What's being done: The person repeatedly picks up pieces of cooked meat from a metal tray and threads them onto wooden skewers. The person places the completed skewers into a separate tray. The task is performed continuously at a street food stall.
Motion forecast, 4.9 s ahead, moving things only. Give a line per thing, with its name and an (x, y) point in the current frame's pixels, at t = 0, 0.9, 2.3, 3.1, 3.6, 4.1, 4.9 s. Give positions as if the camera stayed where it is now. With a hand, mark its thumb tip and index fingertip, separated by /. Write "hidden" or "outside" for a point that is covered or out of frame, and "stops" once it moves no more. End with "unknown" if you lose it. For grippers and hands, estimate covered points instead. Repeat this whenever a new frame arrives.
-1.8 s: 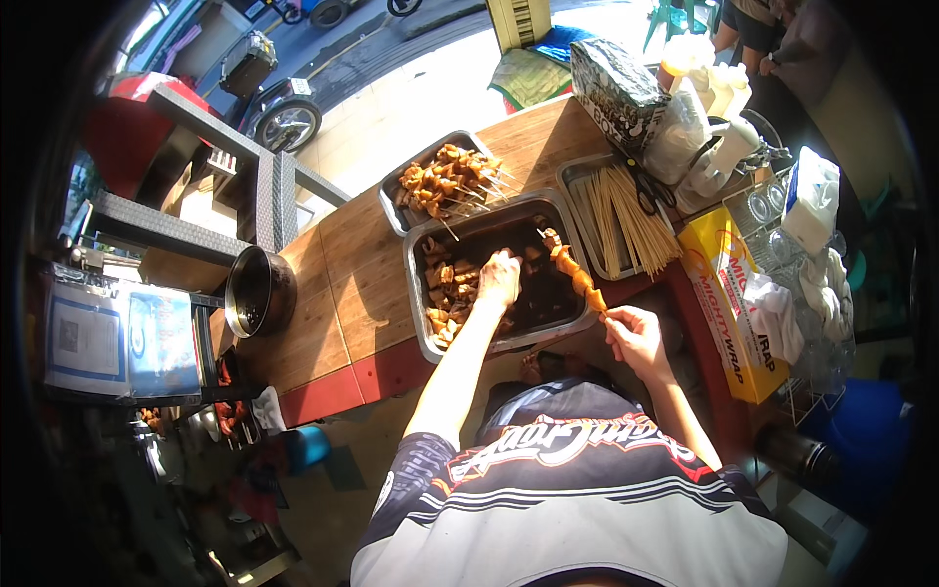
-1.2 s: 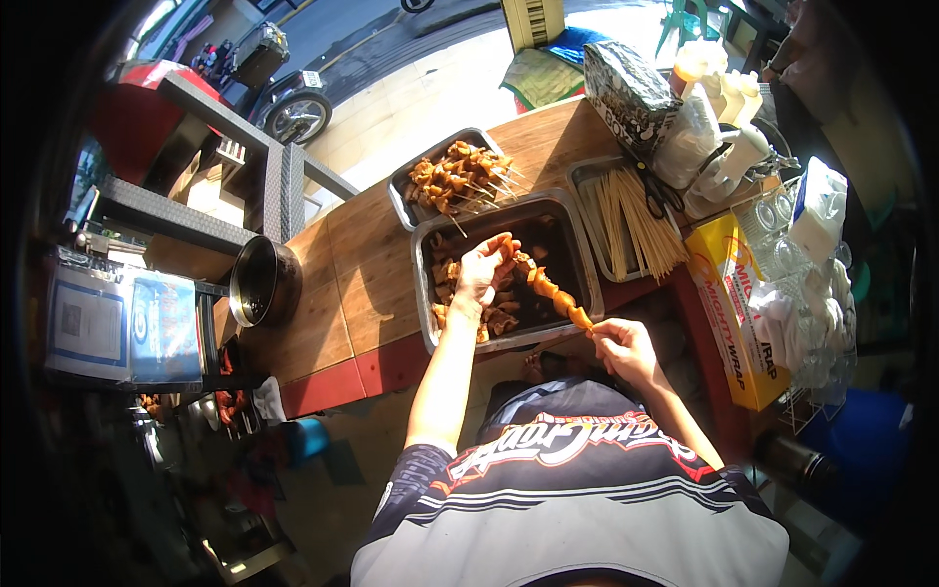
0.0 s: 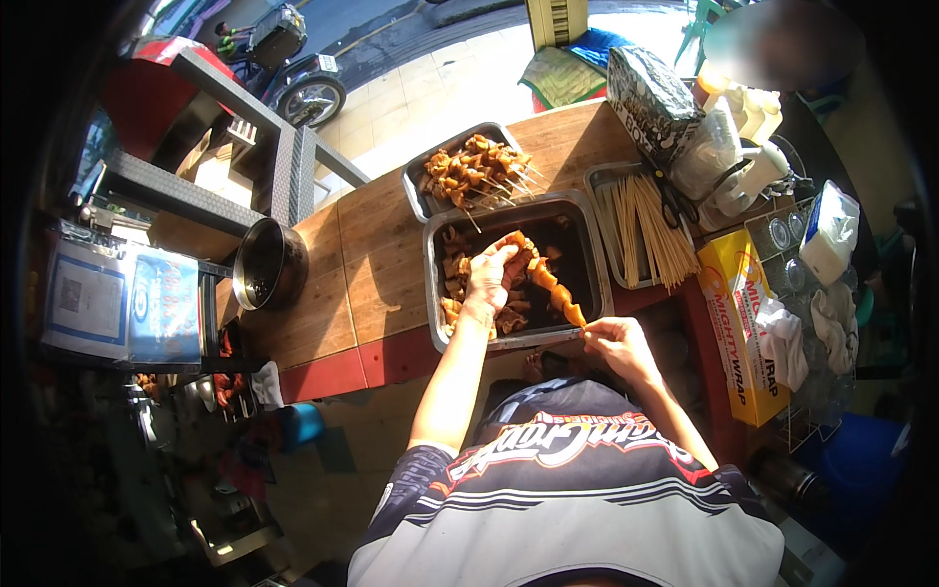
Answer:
wooden skewer: (552, 286) (483, 193) hidden hidden hidden hidden hidden
wooden skewer: hidden hidden (595, 247) (576, 270) (571, 278) (560, 279) (545, 283)
piece of marinated meat: (518, 245) (464, 177) hidden hidden hidden hidden hidden
left hand: (511, 244)/(516, 234) (460, 259)/(470, 252) (522, 265)/(522, 258) (531, 262)/(537, 257) (535, 260)/(540, 245) (512, 242)/(518, 235) (512, 254)/(518, 248)
right hand: (584, 334)/(581, 332) (512, 216)/(513, 218) (638, 271)/(638, 272) (626, 279)/(627, 279) (614, 292)/(614, 289) (594, 306)/(595, 302) (578, 316)/(571, 314)

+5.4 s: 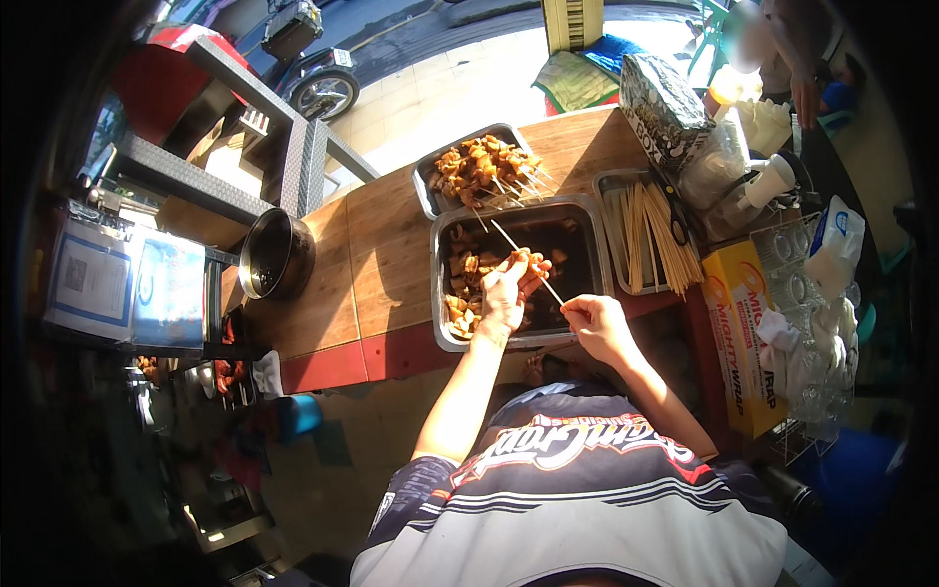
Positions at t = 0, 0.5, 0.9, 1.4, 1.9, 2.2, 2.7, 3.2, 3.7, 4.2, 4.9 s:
wooden skewer: (531, 267) (563, 256) (572, 254) (573, 264) (554, 296) (549, 299) (545, 297) (541, 292) (539, 286) (541, 274) (569, 272)
piece of marinated meat: (533, 266) (576, 275) (583, 274) (585, 284) (571, 315) (567, 319) (562, 317) (558, 311) (555, 307) (555, 296) (582, 292)
piece of marinated meat: hidden hidden hidden hidden (500, 252) (499, 252) (497, 253) (499, 250) (500, 248) (535, 270) (565, 265)
left hand: (519, 255)/(527, 252) (489, 270)/(483, 247) (523, 270)/(518, 261) (525, 268)/(527, 266) (500, 245)/(502, 240) (496, 248)/(499, 240) (493, 247)/(496, 239) (496, 245)/(495, 238) (494, 242)/(499, 235) (528, 262)/(533, 256) (506, 294)/(503, 278)
right hand: (567, 313)/(565, 310) (594, 306)/(586, 305) (599, 304)/(592, 304) (603, 316)/(596, 315) (594, 345)/(590, 344) (593, 347)/(587, 345) (588, 345)/(582, 346) (582, 340)/(577, 343) (580, 336)/(575, 339) (577, 323)/(570, 324) (601, 320)/(594, 321)

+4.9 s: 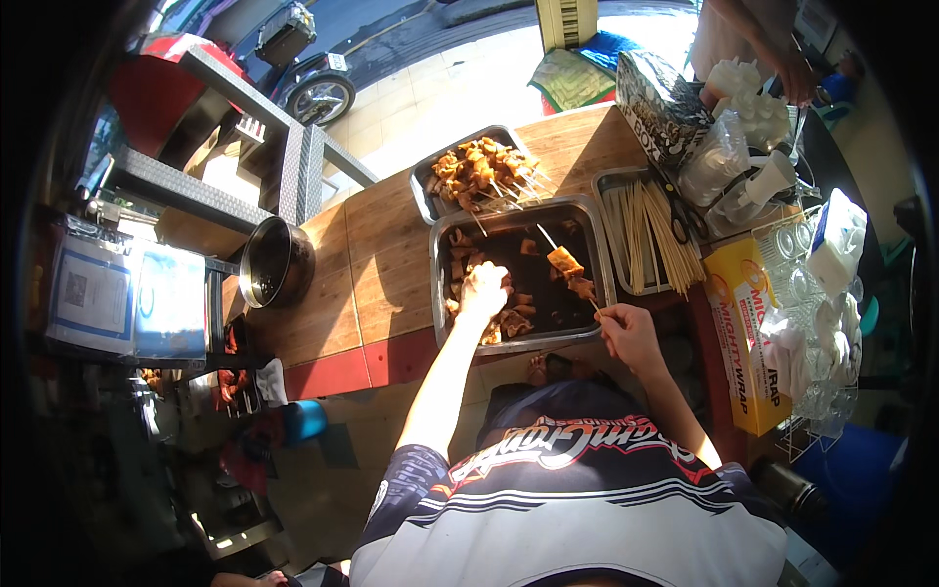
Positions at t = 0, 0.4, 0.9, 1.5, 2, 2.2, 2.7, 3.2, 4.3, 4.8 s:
wooden skewer: (569, 270) (551, 290) (548, 293) (545, 287) (583, 264) (592, 262) (590, 268) (588, 275) (574, 290) (567, 294)
piece of marinated meat: (582, 289) (571, 309) (568, 313) (563, 309) (598, 284) (606, 283) (604, 289) (603, 295) (589, 310) (585, 313)
piece of marinated meat: (565, 263) (551, 288) (548, 293) (542, 284) (582, 261) (591, 257) (588, 264) (586, 270) (571, 286) (566, 291)
piece of marinated meat: hidden (500, 255) (502, 255) (517, 261) (566, 238) (575, 235) (572, 242) (568, 250) (552, 266) (546, 274)
left hand: (506, 292)/(504, 276) (494, 242)/(497, 236) (502, 244)/(503, 236) (509, 247)/(517, 244) (497, 280)/(502, 261) (498, 289)/(500, 274) (500, 255)/(503, 243) (523, 262)/(528, 246) (498, 279)/(503, 267) (508, 275)/(509, 268)
right hand: (603, 317)/(595, 319) (597, 337)/(591, 338) (596, 340)/(589, 342) (587, 336)/(581, 340) (619, 315)/(612, 317) (626, 314)/(618, 316) unknown

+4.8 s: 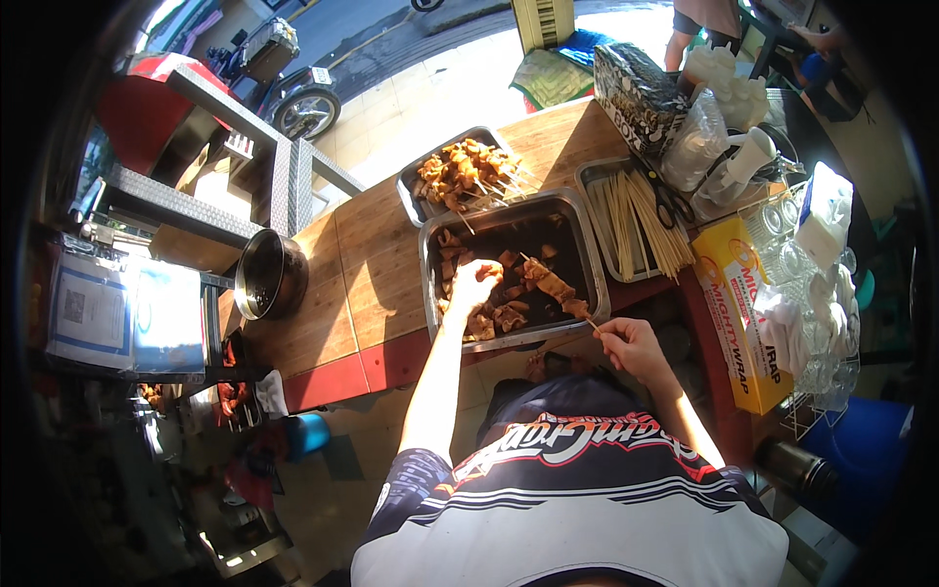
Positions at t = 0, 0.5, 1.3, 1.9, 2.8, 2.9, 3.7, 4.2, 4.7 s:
wooden skewer: (558, 291) (539, 296) (537, 293) (517, 271) hidden hidden hidden hidden hidden
wooden skewer: hidden hidden hidden hidden hidden hidden hidden (623, 222) (563, 289)
piece of marinated meat: (577, 308) (563, 316) (563, 313) (538, 299) hidden hidden hidden hidden hidden
piece of marinated meat: (556, 288) (537, 296) (537, 293) (517, 271) hidden hidden hidden hidden hidden
piece of marinated meat: (536, 271) (514, 281) (514, 278) (499, 250) hidden hidden hidden hidden hidden
piece of marinated meat: (491, 273) (495, 271) (496, 269) (484, 237) hidden hidden hidden hidden hidden
piece of marinated meat: hidden hidden hidden hidden hidden hidden hidden (508, 264) (519, 247)
left hand: (499, 276)/(499, 269) (493, 258)/(498, 252) (499, 262)/(505, 257) (463, 237)/(470, 228) (480, 268)/(484, 261) (506, 264)/(510, 255) (498, 277)/(506, 265) (511, 272)/(506, 265) (508, 240)/(517, 235)
right hand: (604, 336)/(596, 338) (591, 342)/(584, 345) (589, 336)/(583, 340) (555, 327)/(554, 331) (626, 222)/(630, 208) (647, 230)/(655, 220) (654, 237)/(654, 236) (641, 255)/(646, 253) (599, 319)/(598, 317)

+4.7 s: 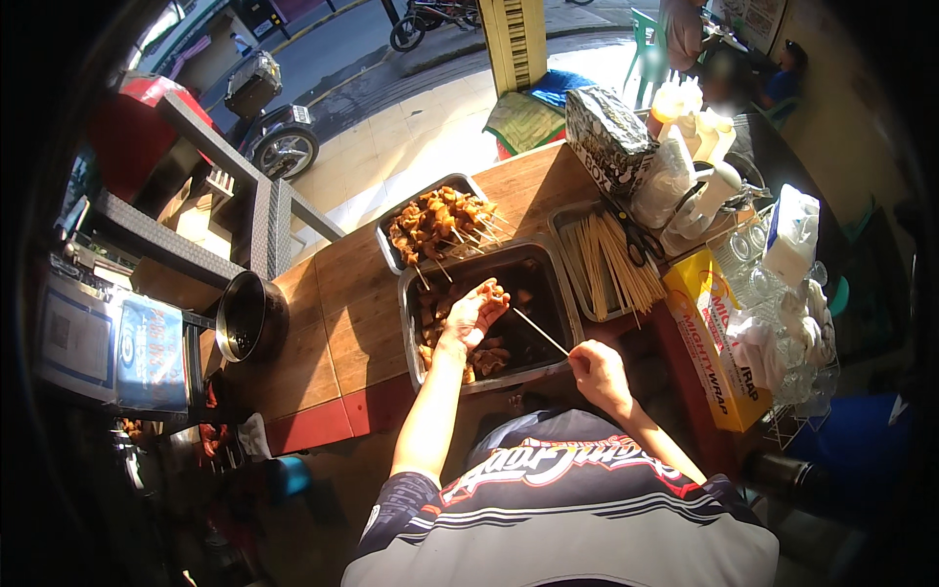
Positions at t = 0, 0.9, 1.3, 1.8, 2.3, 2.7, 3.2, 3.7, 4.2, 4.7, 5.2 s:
wooden skewer: (540, 332) (532, 328) (520, 328) (534, 297) (547, 302) (526, 329) (517, 336) (506, 319) (524, 305) (535, 319) (520, 345)
piece of marinated meat: (496, 292) (506, 303) (484, 291) (549, 317) (558, 320) (544, 347) (534, 352) (524, 339) (538, 324) (549, 335) (541, 361)
piece of marinated meat: hidden hidden hidden hidden hidden (474, 301) (479, 303) (504, 318) (523, 304) (533, 318) (522, 346)
left hand: (485, 286)/(493, 281) (499, 294)/(502, 290) (474, 288)/(479, 282) (546, 309)/(550, 308) (484, 319)/(486, 306) (471, 295)/(477, 291) (475, 299)/(482, 296) (498, 308)/(506, 306) (489, 331)/(486, 313) (489, 330)/(488, 321) (466, 305)/(465, 296)
right hand: (575, 358)/(575, 357) (556, 352)/(557, 350) (554, 359)/(554, 355) (562, 344)/(558, 344) (574, 346)/(570, 346) (565, 366)/(562, 366) (556, 371)/(555, 369) (544, 361)/(542, 364) (557, 348)/(554, 351) (568, 360)/(565, 363) (564, 380)/(563, 384)

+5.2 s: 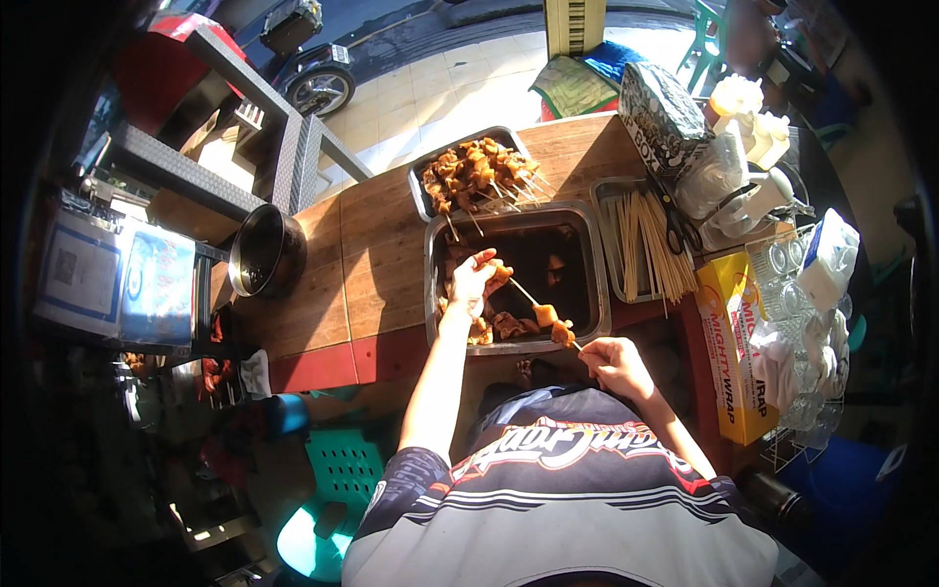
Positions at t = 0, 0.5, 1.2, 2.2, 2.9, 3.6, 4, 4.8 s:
wooden skewer: (544, 313) (540, 311) (540, 311) (531, 313) (528, 309) (548, 286) (567, 283) (564, 297)
piece of marinated meat: (563, 333) (561, 331) (562, 332) (553, 332) (548, 328) (564, 309) (581, 305) (579, 318)
piece of marinated meat: (546, 314) (541, 312) (543, 313) (535, 315) (531, 311) (548, 287) (567, 283) (564, 297)
piece of marinated meat: (497, 273) (493, 269) (497, 270) (498, 279) (504, 282) (533, 266) (554, 262) (548, 277)
left hand: (493, 262)/(493, 252) (494, 257)/(490, 244) (502, 258)/(498, 242) (491, 253)/(510, 254) (491, 254)/(515, 252) (512, 300)/(512, 289) (506, 298)/(510, 285) (502, 256)/(509, 252)
right hand: (583, 357)/(581, 360) (583, 355)/(580, 357) (586, 355)/(583, 358) (579, 354)/(576, 357) (572, 352)/(571, 355) (585, 338)/(580, 339) (600, 332)/(595, 335) (599, 344)/(595, 347)

